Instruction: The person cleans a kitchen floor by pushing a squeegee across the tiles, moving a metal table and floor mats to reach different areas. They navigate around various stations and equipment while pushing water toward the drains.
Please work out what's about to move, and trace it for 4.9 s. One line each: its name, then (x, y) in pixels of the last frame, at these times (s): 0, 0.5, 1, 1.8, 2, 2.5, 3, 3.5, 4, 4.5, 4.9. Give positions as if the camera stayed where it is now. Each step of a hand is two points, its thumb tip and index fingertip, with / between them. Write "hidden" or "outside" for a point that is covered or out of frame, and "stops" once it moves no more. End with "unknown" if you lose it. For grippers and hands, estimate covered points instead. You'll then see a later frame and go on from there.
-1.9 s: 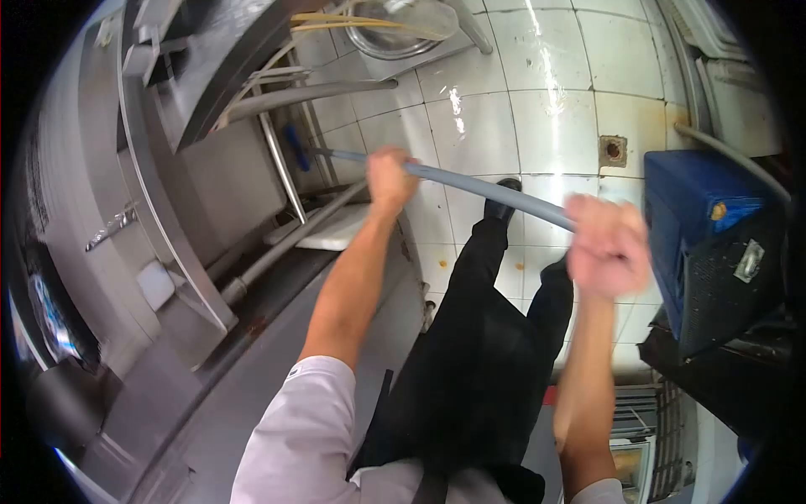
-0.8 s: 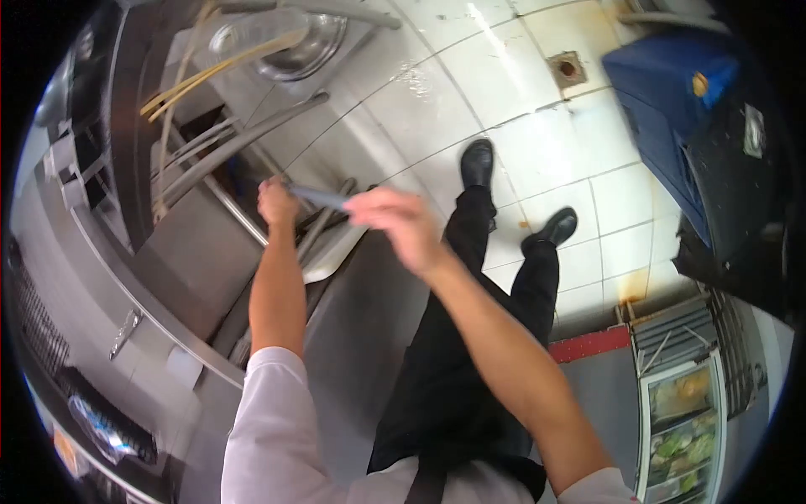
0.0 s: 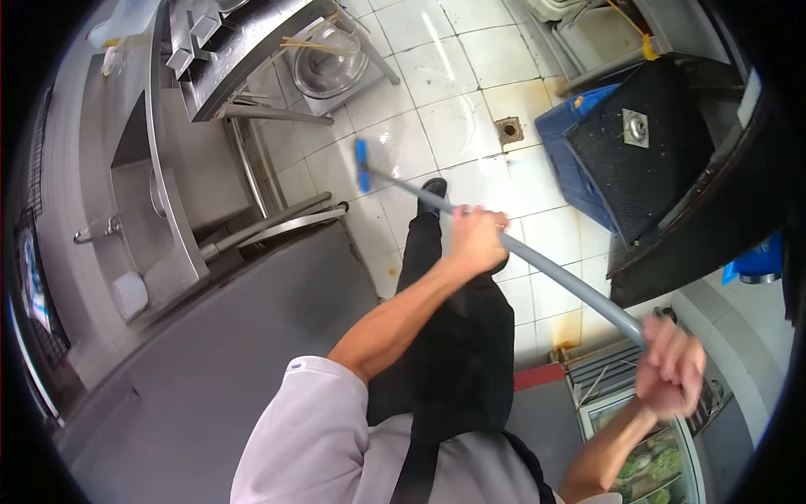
blue floor squeegee with long gray handle: (510, 243) (569, 265) (520, 205) outside outside (411, 100) (529, 254) (554, 338) (570, 326) (537, 306) (315, 218)
small stainless steel table with pots and pans: (246, 50) (246, 50) (246, 50) (226, 21) (218, 22) (221, 86) (331, 216) (391, 349) (429, 397) (435, 436) (415, 458)
left hand: (497, 243)/(502, 229) (554, 243)/(564, 229) (521, 197)/(525, 189) (266, 42)/(272, 47) (266, 45)/(273, 47) (290, 139)/(295, 130) (380, 274)/(389, 259) (402, 397)/(415, 380) (436, 457)/(442, 447) (516, 467)/(518, 466) (470, 416)/(482, 404)

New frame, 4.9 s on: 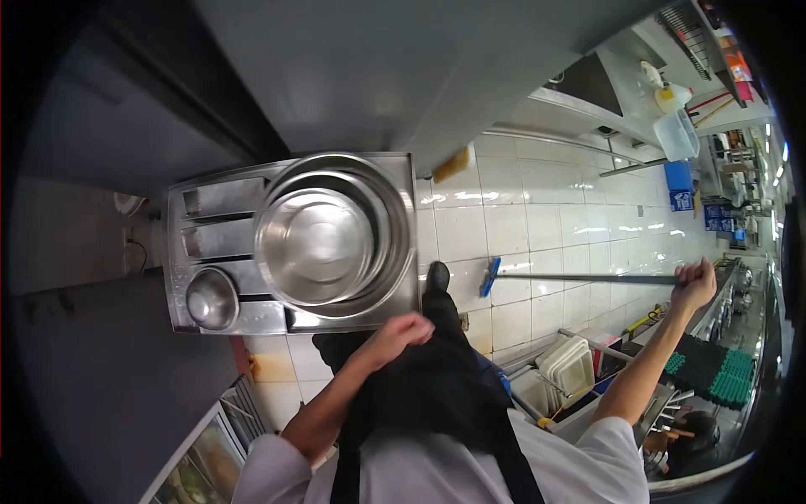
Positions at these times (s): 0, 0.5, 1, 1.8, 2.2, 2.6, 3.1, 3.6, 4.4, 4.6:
blue floor squeegee with long gray handle: (589, 278) (592, 212) (597, 222) (644, 313) (662, 343) (655, 306) (642, 200) (638, 202) (611, 294) (602, 323)
small stainless steel table with pots and pans: (290, 246) (298, 252) (290, 250) (351, 243) (351, 243) hidden hidden hidden hidden hidden
left hand: (425, 327)/(429, 334) (401, 301)/(419, 290) (389, 283)/(385, 270) (386, 229)/(380, 227) (558, 273)/(554, 266) (613, 291)/(612, 287) (619, 194)/(620, 193) (602, 199)/(599, 196) (564, 291)/(564, 288) (552, 323)/(552, 321)
right hand: (706, 256)/(698, 274) (679, 151)/(681, 167) (683, 161)/(684, 178) (687, 355)/(678, 360) (675, 380)/(666, 385) (705, 361)/(698, 362) (669, 232)/(666, 229) (687, 226)/(682, 228) (675, 327)/(667, 329) (673, 358)/(665, 361)

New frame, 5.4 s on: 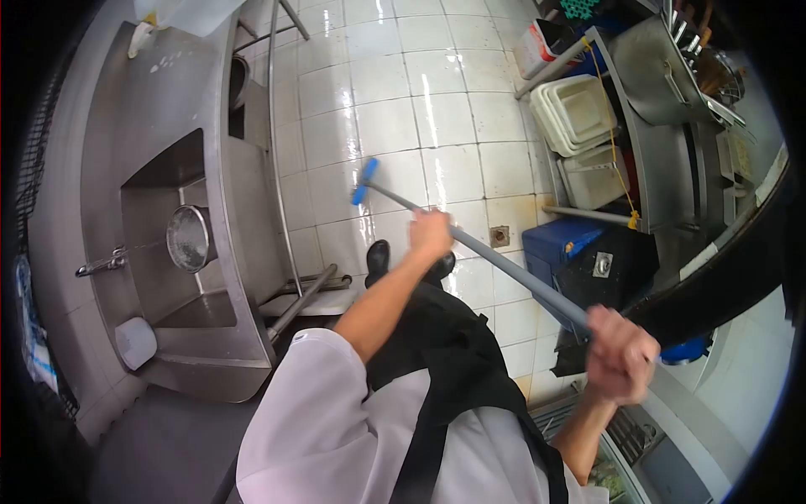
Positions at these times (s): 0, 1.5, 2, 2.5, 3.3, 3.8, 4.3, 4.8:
blue floor squeegee with long gray handle: (476, 247) (599, 296) (453, 18) outside hidden hidden outside outside
left hand: (457, 231)/(445, 228) (560, 289)/(557, 271) (464, 66)/(448, 71) (408, 17)/(403, 17) outside unknown
right hand: (635, 355)/(622, 363) (691, 383)/(679, 391) unknown

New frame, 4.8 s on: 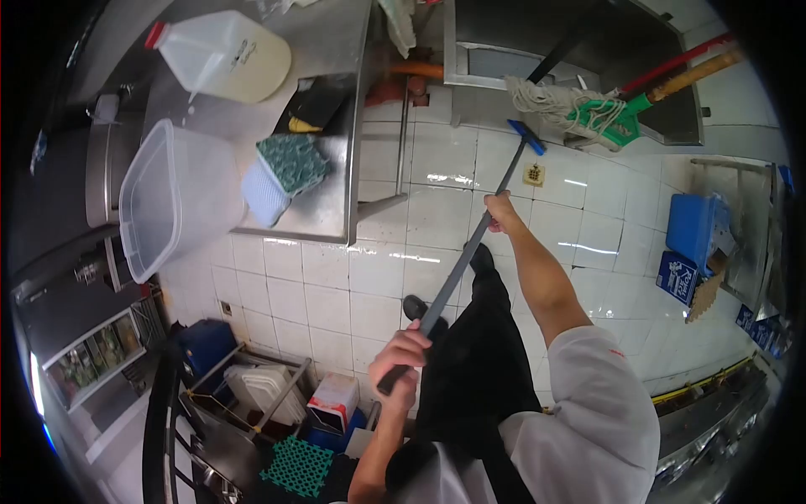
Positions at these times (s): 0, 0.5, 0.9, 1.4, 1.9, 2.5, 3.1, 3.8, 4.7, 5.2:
blue floor squeegee with long gray handle: (469, 252) (318, 391) (317, 410) (247, 402) (278, 322) (292, 284) (240, 333) (205, 343) (275, 263) (199, 321)
left hand: (417, 373)/(419, 365) (258, 491)/(273, 495) (246, 470)/(258, 469) (192, 468)/(204, 464) (247, 390)/(251, 390) (257, 352)/(262, 348) (200, 403)/(206, 408) (167, 397)/(173, 402) (229, 293)/(234, 297) (156, 381)/(161, 387)
right hand: (485, 200)/(499, 196) (335, 344)/(353, 332) (368, 341)/(373, 346) (283, 343)/(287, 342) (305, 259)/(309, 254) (320, 228)/(332, 220) (268, 301)/(280, 296) (231, 315)/(247, 307) (313, 231)/(325, 225) (211, 310)/(224, 296)

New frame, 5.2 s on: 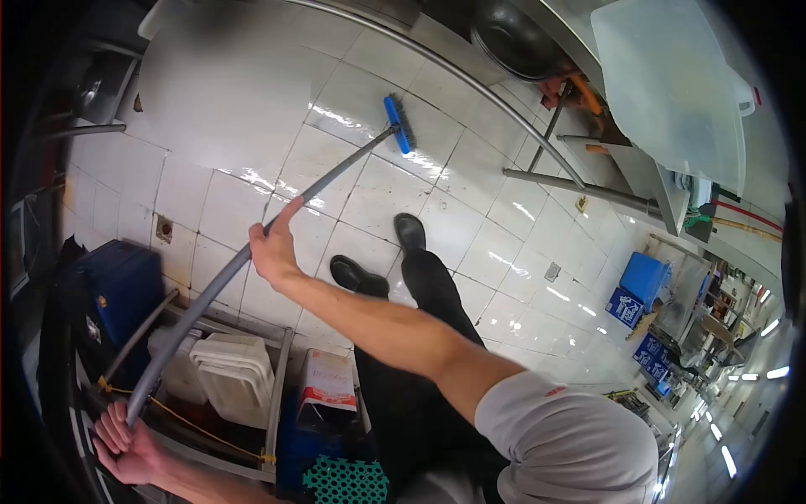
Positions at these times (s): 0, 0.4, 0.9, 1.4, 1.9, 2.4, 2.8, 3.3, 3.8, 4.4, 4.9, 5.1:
blue floor squeegee with long gray handle: (252, 247) (357, 293) (71, 389) outside (342, 480) (172, 469) (196, 492) (453, 128) (36, 291) (26, 299) (94, 165) (27, 268)
left hand: (97, 437)/(114, 452) (219, 375)/(239, 387) unknown
right hand: (261, 225)/(310, 202) (410, 231)/(418, 226) (124, 232)/(151, 221) unknown

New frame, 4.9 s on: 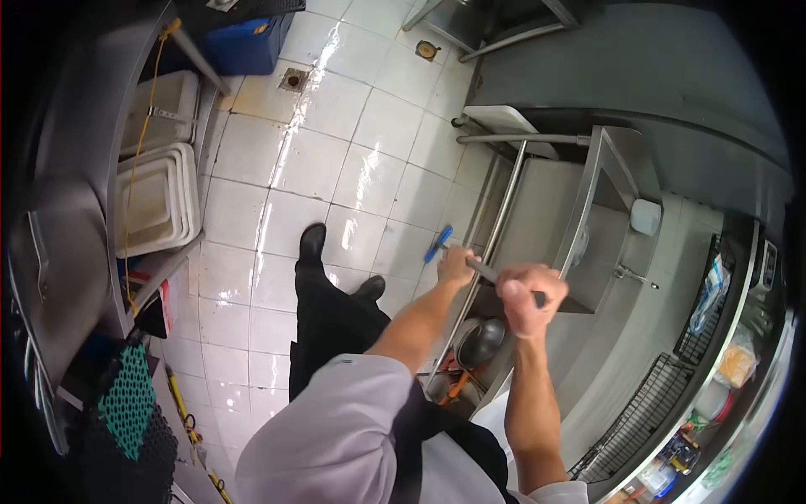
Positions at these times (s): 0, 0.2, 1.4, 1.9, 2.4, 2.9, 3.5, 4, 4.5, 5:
blue floor squeegee with long gray handle: (484, 270) (488, 226) (258, 321) (185, 414) (208, 395) (207, 420) (243, 417) (213, 215) (257, 210) (347, 201)
left hand: (485, 260)/(476, 261) (467, 216)/(462, 215) (272, 254)/(265, 253) (179, 386)/(178, 393) (215, 330)/(208, 328) (214, 337)/(206, 329) (249, 370)/(239, 371) (252, 168)/(240, 165) (266, 194)/(248, 202) (335, 179)/(327, 182)
right hand: (510, 283)/(518, 296) (616, 271)/(601, 289) unknown

